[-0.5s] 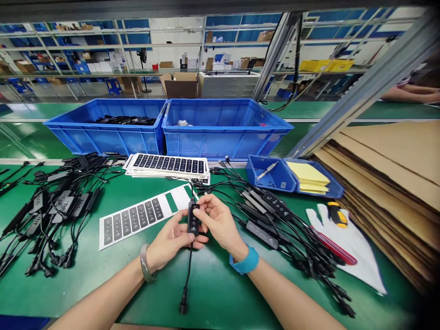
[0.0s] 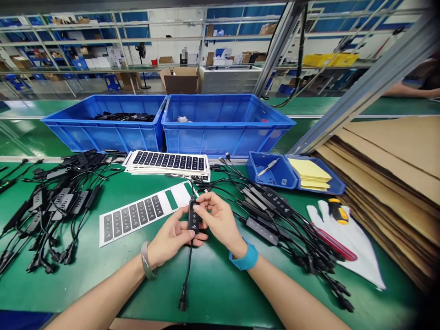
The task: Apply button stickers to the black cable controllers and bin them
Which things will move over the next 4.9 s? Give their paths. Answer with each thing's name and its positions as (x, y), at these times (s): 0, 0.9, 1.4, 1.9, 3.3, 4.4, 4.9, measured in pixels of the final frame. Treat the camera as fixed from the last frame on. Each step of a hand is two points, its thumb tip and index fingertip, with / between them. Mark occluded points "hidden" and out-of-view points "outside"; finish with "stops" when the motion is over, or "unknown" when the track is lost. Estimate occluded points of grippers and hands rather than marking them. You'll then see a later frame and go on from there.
white sheet of button stickers: (146, 212) (146, 212) (146, 212) (142, 225) (146, 234) (144, 222) (144, 222)
black cable controller: hidden hidden hidden hidden hidden (146, 193) (177, 213)
black button sticker: (157, 205) (157, 205) (157, 205) (157, 205) (163, 213) (197, 187) (183, 203)
left hand: (199, 230)/(195, 211) (203, 229)/(204, 226) (198, 217)/(205, 219) (149, 209)/(149, 205) (156, 206)/(156, 208) (153, 197)/(157, 193) (184, 228)/(178, 205)
right hand: (195, 206)/(198, 202) (194, 202)/(189, 204) (194, 205)/(191, 189) (197, 193)/(191, 190) (156, 204)/(154, 203) (198, 196)/(199, 195) (194, 197)/(196, 197)

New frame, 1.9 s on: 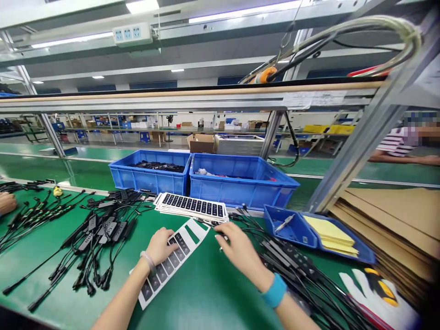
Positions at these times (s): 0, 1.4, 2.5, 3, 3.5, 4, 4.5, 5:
white sheet of button stickers: (172, 258) (175, 268) (171, 258) stops
black cable controller: hidden hidden (179, 227) (203, 252) (210, 256) stops
black button sticker: (182, 244) (190, 250) (221, 229) (210, 241) (211, 254) stops
left hand: (176, 245)/(176, 242) (188, 239)/(185, 243) (187, 231)/(186, 231) (210, 266)/(202, 246) (215, 272)/(210, 250) (216, 275)/(212, 254) stops
right hand: (220, 235)/(215, 231) (186, 239)/(184, 239) (222, 235)/(222, 237) (219, 236)/(220, 238) (215, 242)/(217, 244) stops

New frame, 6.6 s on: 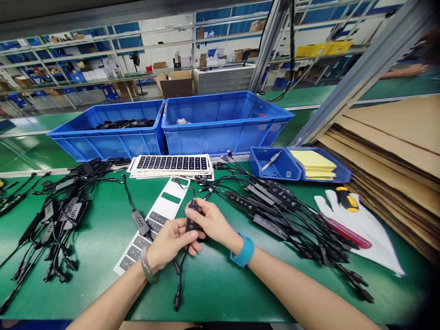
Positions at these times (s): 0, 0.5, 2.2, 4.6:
left hand: (202, 233)/(202, 231) (194, 221)/(196, 226) (176, 327)/(183, 308) (108, 213)/(105, 213)
right hand: (185, 210)/(188, 214) (187, 214)/(182, 197) (123, 209)/(126, 196) (211, 190)/(212, 186)

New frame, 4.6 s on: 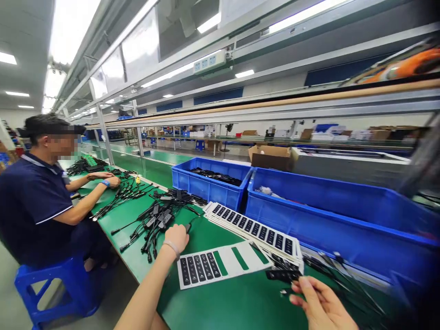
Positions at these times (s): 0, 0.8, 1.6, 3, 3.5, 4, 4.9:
black cable controller: hidden (251, 277) (240, 275) (240, 275) (241, 267) (236, 272) (265, 300)
black button sticker: (283, 274) (275, 291) (260, 299) (283, 238) (255, 258) (284, 278) (275, 292)
left hand: (189, 233)/(186, 231) (260, 279)/(256, 259) (272, 294)/(263, 295) (236, 242)/(232, 237) (252, 272)/(254, 256) (244, 272)/(238, 269) (280, 315)/(276, 290)
right hand: (297, 277)/(298, 277) (285, 280)/(287, 287) (271, 295)/(270, 302) (299, 243)/(300, 249) (255, 260)/(258, 261) (300, 276)/(300, 281) (279, 284)/(284, 286)

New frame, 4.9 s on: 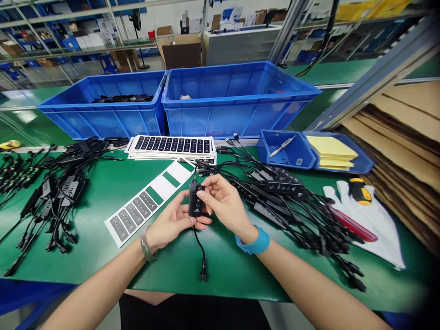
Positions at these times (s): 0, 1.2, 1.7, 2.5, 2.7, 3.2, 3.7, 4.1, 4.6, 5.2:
white sheet of button stickers: (151, 199) (151, 199) (151, 199) (151, 199) (151, 199) (151, 199) (152, 199) (165, 208) (192, 206) (195, 220)
black cable controller: (195, 199) (197, 202) (197, 203) (197, 202) (199, 202) (194, 203) (233, 166) hidden hidden hidden
black button sticker: (197, 200) (197, 203) (197, 202) (198, 202) (200, 202) (196, 204) (239, 167) hidden hidden hidden
black button sticker: (148, 202) (148, 202) (148, 202) (148, 202) (148, 202) (148, 202) (156, 202) (163, 202) (188, 197) (191, 211)
left hand: (202, 217)/(199, 194) (202, 217)/(200, 195) (204, 216)/(200, 196) (212, 226)/(209, 206) (208, 218)/(208, 220) (200, 202)/(203, 216) (164, 197)/(155, 176) (169, 187)/(163, 182) (181, 195)/(178, 195) (187, 205)/(183, 210)
right hand: (199, 192)/(204, 188) (198, 193)/(203, 189) (197, 194)/(202, 190) (188, 219)/(192, 179) (191, 198)/(191, 193) (197, 199)/(192, 180) (235, 173)/(234, 153) (242, 169)/(237, 161) (197, 194)/(201, 170) (190, 207)/(184, 210)

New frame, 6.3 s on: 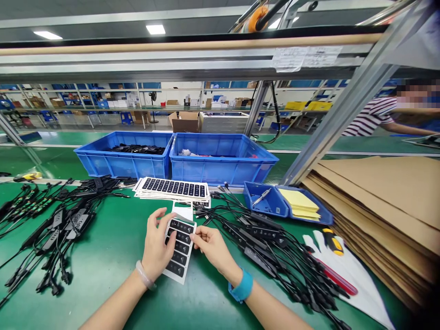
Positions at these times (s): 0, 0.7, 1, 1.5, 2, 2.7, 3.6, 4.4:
white sheet of button stickers: (180, 243) (181, 247) (181, 247) (183, 248) (184, 249) (185, 249) (176, 249) (161, 256)
black button sticker: (181, 226) (182, 235) (183, 234) (183, 234) (183, 234) (183, 233) (153, 207) (198, 224)
left hand: (174, 229)/(177, 217) (185, 238)/(188, 238) (182, 238)/(190, 235) (185, 239)/(192, 239) (185, 239)/(191, 239) (185, 239)/(191, 239) (147, 209)/(147, 208) (149, 220)/(150, 205)
right hand: (189, 234)/(193, 242) (188, 240)/(190, 246) (189, 236)/(192, 244) (191, 238)/(195, 245) (190, 237)/(192, 245) (190, 237)/(193, 246) (187, 234)/(189, 247) (206, 216)/(207, 215)

